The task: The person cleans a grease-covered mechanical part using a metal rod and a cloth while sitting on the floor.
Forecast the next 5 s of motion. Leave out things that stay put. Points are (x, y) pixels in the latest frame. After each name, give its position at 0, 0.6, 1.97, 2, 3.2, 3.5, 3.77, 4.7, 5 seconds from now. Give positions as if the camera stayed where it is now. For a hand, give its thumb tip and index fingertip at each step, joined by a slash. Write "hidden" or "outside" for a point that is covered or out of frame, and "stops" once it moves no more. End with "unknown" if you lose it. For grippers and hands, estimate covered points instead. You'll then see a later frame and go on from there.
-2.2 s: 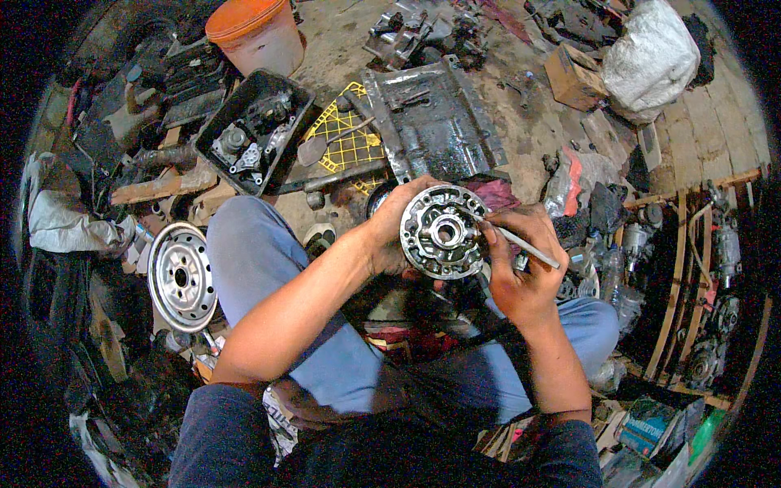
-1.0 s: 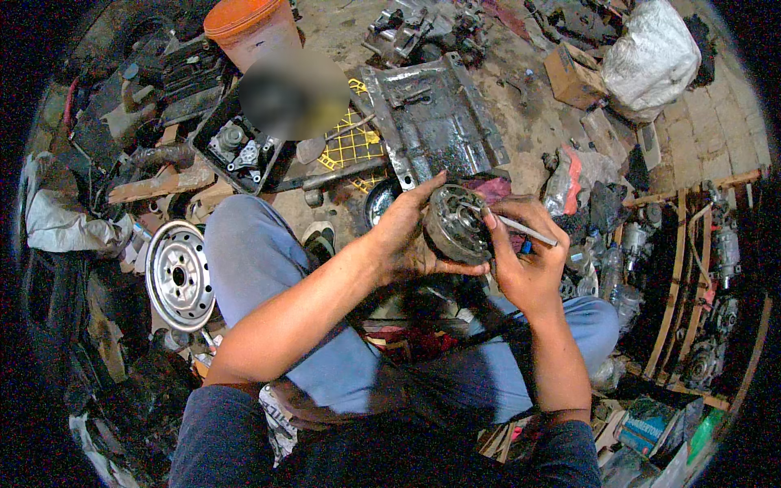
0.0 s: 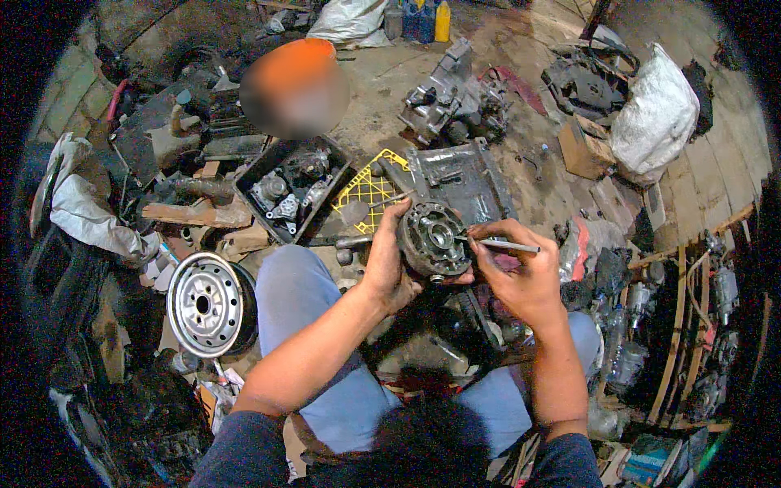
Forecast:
round greasy metal housing: (434, 239) (430, 244) (441, 260) (442, 259) (445, 266) (446, 269) (444, 268) (451, 270) (451, 269)
thin silver metal rod: (503, 244) (502, 249) (506, 277) (506, 277) (510, 287) (505, 284) (508, 283) (526, 265) (524, 266)
left hand: (402, 196)/(457, 212) (399, 199)/(453, 223) (410, 227)/(443, 221) (409, 228)/(443, 221) (416, 233)/(450, 226) (417, 234)/(452, 231) (420, 230)/(452, 231) (440, 221)/(470, 243) (445, 226)/(464, 240)
right hand: (478, 246)/(482, 236) (472, 249)/(477, 234) (471, 260)/(479, 257) (472, 260)/(480, 257) (475, 269)/(485, 266) (471, 270)/(478, 265) (473, 269)/(481, 262) (495, 271)/(499, 266) (497, 278)/(502, 269)

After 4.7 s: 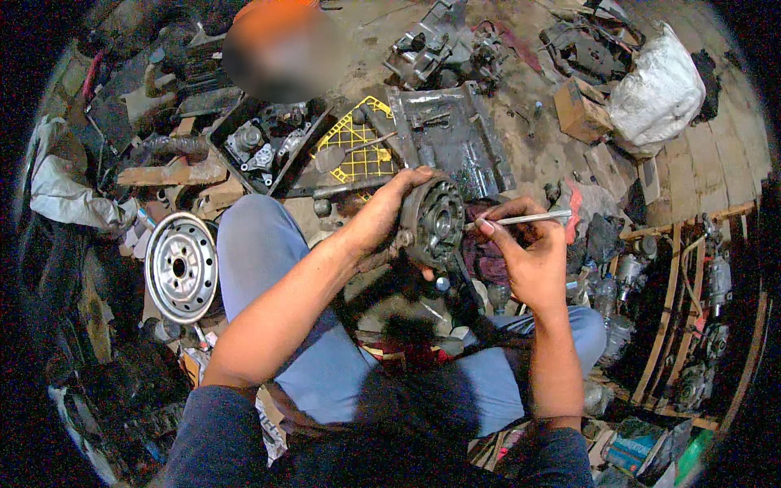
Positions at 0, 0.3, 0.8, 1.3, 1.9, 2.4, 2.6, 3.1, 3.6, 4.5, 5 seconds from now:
thin silver metal rod: (520, 220) (517, 221) (510, 248) (484, 267) (482, 269) (493, 267) (493, 265) (490, 267) (484, 279) (478, 278) (467, 284)
left hand: (422, 164)/(456, 192) (427, 170)/(449, 189) (431, 165)/(447, 200) (428, 163)/(443, 181) (426, 170)/(441, 194) (428, 163)/(448, 208) (425, 157)/(447, 206) (421, 192)/(433, 217) (424, 207)/(434, 211) (413, 188)/(432, 192) (420, 201)/(427, 197)
right hand: (484, 224)/(488, 219) (486, 233)/(492, 223) (472, 244)/(476, 236) (459, 255)/(462, 244) (462, 265)/(454, 251) (473, 267)/(465, 253) (476, 257)/(468, 244) (468, 263)/(461, 249) (468, 266)/(458, 254) (462, 270)/(453, 256) (460, 271)/(449, 255)

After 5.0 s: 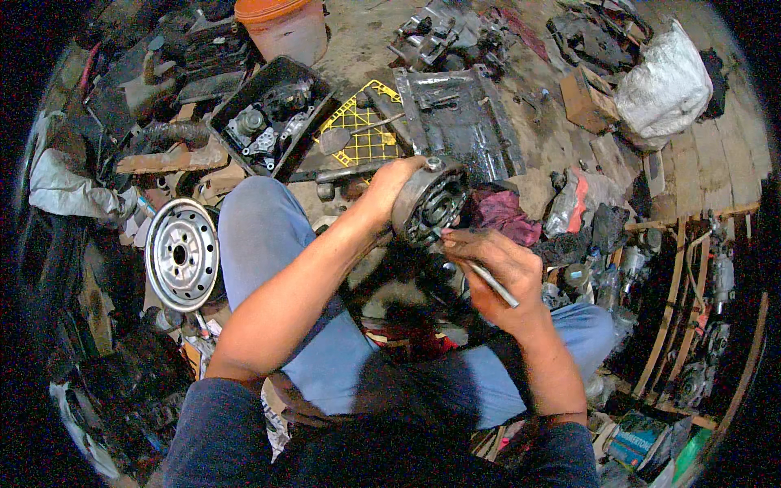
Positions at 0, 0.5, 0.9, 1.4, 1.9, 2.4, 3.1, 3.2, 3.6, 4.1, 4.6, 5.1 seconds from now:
thin silver metal rod: (478, 270) (504, 240) (492, 250) (483, 261) (496, 257) (491, 261) (490, 269) (505, 253) (509, 244) (500, 247) (499, 238) (505, 247)
left hand: (429, 184)/(436, 181) (439, 197)/(442, 183) (425, 172)/(447, 176) (427, 168)/(447, 175) (430, 177)/(445, 174) (431, 172)/(450, 176) (431, 166)/(452, 176) (429, 170)/(449, 180) (424, 167)/(449, 175) (430, 183)/(437, 162) (426, 182)/(431, 155) (426, 182)/(427, 155)
right hand: (472, 256)/(461, 239) (475, 236)/(480, 226) (459, 242)/(468, 238) (460, 241)/(468, 237) (460, 243)/(467, 238) (458, 243)/(467, 236) (464, 237)/(473, 237) (468, 231)/(475, 233) (475, 227)/(476, 231) (477, 223)/(476, 224) (488, 217)/(480, 217) (492, 221)/(484, 204)

